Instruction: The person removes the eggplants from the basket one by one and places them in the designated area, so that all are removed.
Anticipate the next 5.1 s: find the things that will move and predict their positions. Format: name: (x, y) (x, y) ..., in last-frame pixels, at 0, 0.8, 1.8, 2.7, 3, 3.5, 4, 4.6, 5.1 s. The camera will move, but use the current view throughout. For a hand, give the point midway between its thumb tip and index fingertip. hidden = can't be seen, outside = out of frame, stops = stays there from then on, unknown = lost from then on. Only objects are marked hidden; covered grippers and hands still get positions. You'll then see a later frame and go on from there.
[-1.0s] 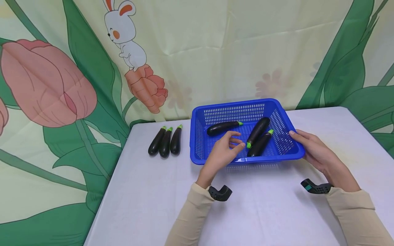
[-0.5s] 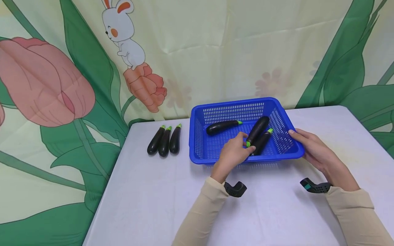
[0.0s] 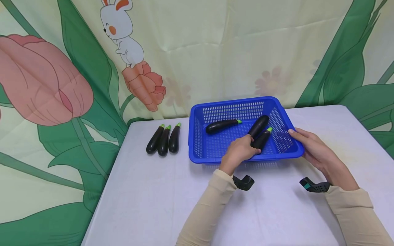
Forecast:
dark purple eggplant: (261, 142) (262, 141) (261, 131) (244, 123) (233, 120) (214, 120) (194, 118) (170, 121) (155, 126)
left hand: (260, 147) (261, 150) (256, 137) (242, 129) (231, 127) (212, 126) (192, 123) (169, 127) (153, 132)

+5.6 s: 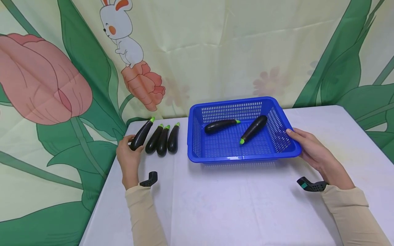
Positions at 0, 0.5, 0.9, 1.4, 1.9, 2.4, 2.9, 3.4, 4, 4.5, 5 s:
dark purple eggplant: (141, 135) (141, 141) (144, 142) stops
left hand: (139, 141) (139, 148) (141, 149) (143, 150) (143, 147) (142, 140) (147, 132) (173, 127) (204, 119) (222, 113) (225, 115)

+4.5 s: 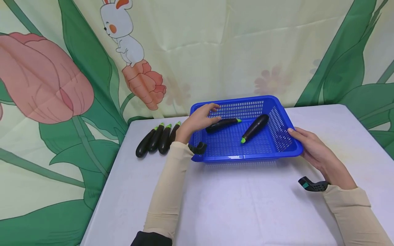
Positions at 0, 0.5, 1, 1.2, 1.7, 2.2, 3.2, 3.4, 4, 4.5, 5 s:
dark purple eggplant: (222, 124) (222, 124) (222, 124) (222, 124) (223, 124) (223, 124) (223, 111) (219, 111) (198, 118) (172, 121) (157, 127)
left hand: (223, 113) (226, 114) (222, 119) (222, 120) (223, 121) (223, 123) (221, 110) (217, 110) (194, 117) (168, 122) (152, 127)

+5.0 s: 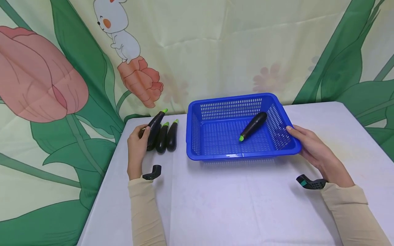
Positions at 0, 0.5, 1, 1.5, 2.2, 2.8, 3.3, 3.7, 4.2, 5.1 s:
dark purple eggplant: (154, 125) (135, 132) (132, 140) (131, 141) (133, 144) (136, 143) (136, 144) (134, 148) stops
left hand: (149, 126) (128, 133) (124, 142) (123, 143) (125, 146) (129, 145) (129, 145) (128, 142) (130, 134) (168, 118)

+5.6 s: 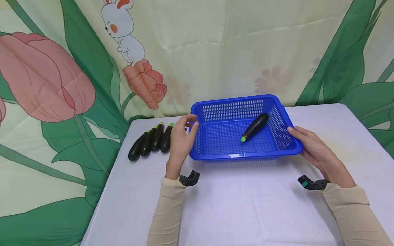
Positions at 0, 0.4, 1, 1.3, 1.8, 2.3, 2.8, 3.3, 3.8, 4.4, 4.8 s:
dark purple eggplant: (256, 126) (256, 126) (256, 126) (256, 126) (255, 126) (256, 127) (255, 127) (253, 127) (249, 127) (237, 116) (230, 117)
left hand: (199, 119) (224, 124) (246, 129) (249, 129) (249, 139) (247, 139) (245, 137) (240, 132) (241, 120) (227, 102) (215, 98)

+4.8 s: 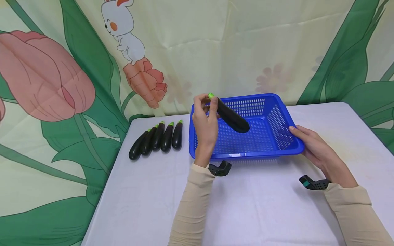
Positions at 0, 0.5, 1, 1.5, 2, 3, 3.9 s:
dark purple eggplant: (231, 116) (212, 124) (189, 132) (169, 137) (159, 146) (154, 156) (156, 158)
left hand: (216, 97) (193, 106) (167, 118) (149, 129) (139, 140) (137, 153) (141, 156)

